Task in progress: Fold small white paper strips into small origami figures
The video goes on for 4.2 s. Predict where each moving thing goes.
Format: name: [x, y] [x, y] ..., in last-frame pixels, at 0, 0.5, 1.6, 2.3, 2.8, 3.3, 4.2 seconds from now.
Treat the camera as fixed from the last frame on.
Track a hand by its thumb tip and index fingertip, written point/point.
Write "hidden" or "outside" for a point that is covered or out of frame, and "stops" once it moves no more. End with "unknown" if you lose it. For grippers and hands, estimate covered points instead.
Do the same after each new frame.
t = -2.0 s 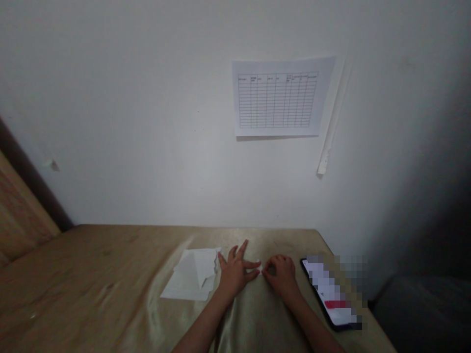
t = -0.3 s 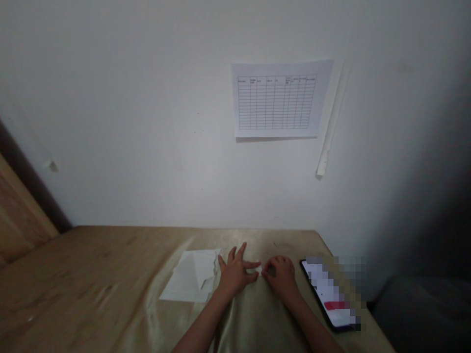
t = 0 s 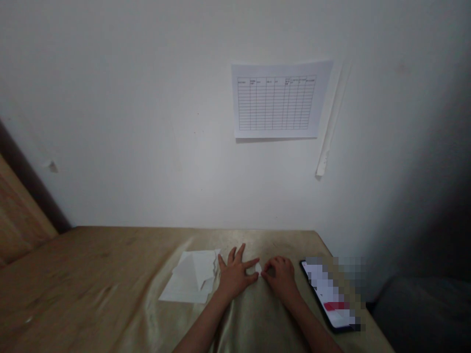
left hand: [257, 277]/[259, 260] [256, 275]/[258, 266] [255, 274]/[258, 270] [256, 273]/[258, 271] [257, 277]/[258, 272] [256, 278]/[258, 277] [257, 277]/[260, 276]

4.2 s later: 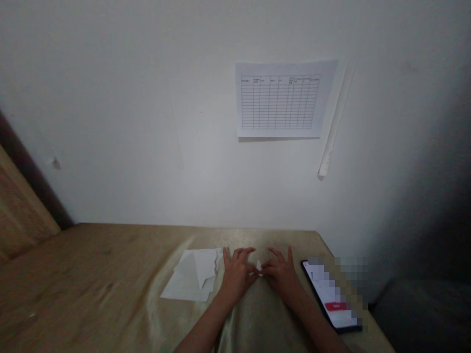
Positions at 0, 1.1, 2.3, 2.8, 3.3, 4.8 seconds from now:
left hand: [258, 276]/[261, 275] [257, 276]/[258, 274] [256, 277]/[258, 275] [257, 275]/[256, 272] [254, 273]/[258, 264] [253, 270]/[255, 270]
right hand: [265, 273]/[258, 275] [265, 272]/[260, 275] [270, 275]/[261, 276] [266, 275]/[263, 267] [266, 274]/[260, 264] [267, 270]/[261, 269]

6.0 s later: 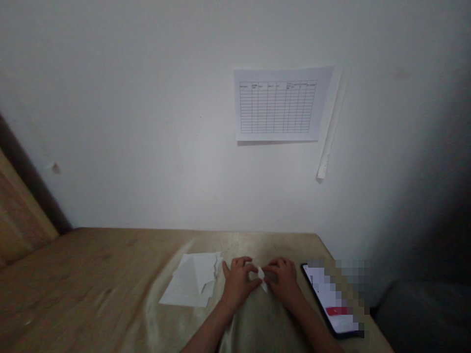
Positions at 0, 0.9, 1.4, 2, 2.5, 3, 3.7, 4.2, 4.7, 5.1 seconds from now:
left hand: [260, 281]/[259, 273] [259, 280]/[260, 271] [258, 280]/[259, 274] [259, 280]/[261, 279] stops
right hand: [267, 279]/[262, 271] [269, 278]/[265, 272] [269, 278]/[265, 275] [270, 278]/[263, 279] stops

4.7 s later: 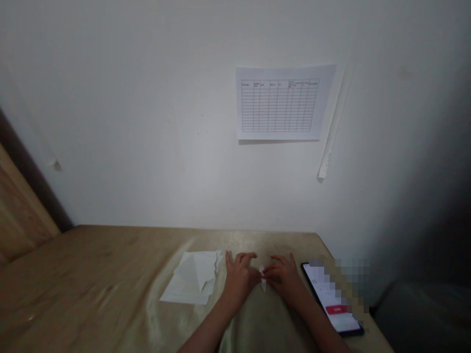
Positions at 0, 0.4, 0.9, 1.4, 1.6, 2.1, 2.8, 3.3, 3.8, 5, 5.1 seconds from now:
small white folded origami paper: [263, 278] [263, 278] [263, 278] [262, 276] [263, 276] [263, 275] [265, 271] stops
left hand: [260, 280]/[263, 279] [260, 281]/[263, 279] [260, 279]/[261, 279] [259, 281]/[260, 278] [260, 280]/[259, 276] [259, 280]/[258, 273] [258, 276]/[260, 267] [262, 273]/[264, 270] [262, 273]/[264, 269] [262, 274]/[264, 274] [262, 274]/[264, 274]
right hand: [269, 280]/[261, 280] [270, 279]/[262, 280] [267, 278]/[263, 278] [268, 275]/[265, 271] [267, 275]/[265, 273] [267, 277]/[264, 272] [270, 268]/[268, 260] [265, 267]/[264, 267] [263, 269]/[263, 269] stops

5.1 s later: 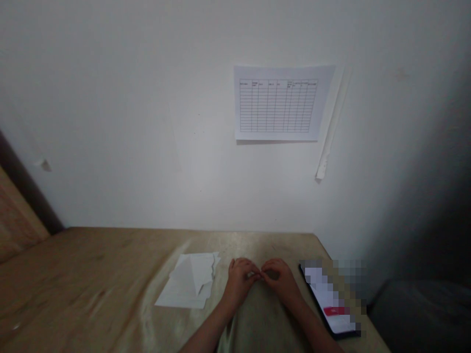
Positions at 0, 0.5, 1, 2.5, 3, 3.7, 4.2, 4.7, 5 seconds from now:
small white folded origami paper: [261, 273] [260, 273] [261, 276] [263, 278] [264, 279] [263, 278] [263, 282] stops

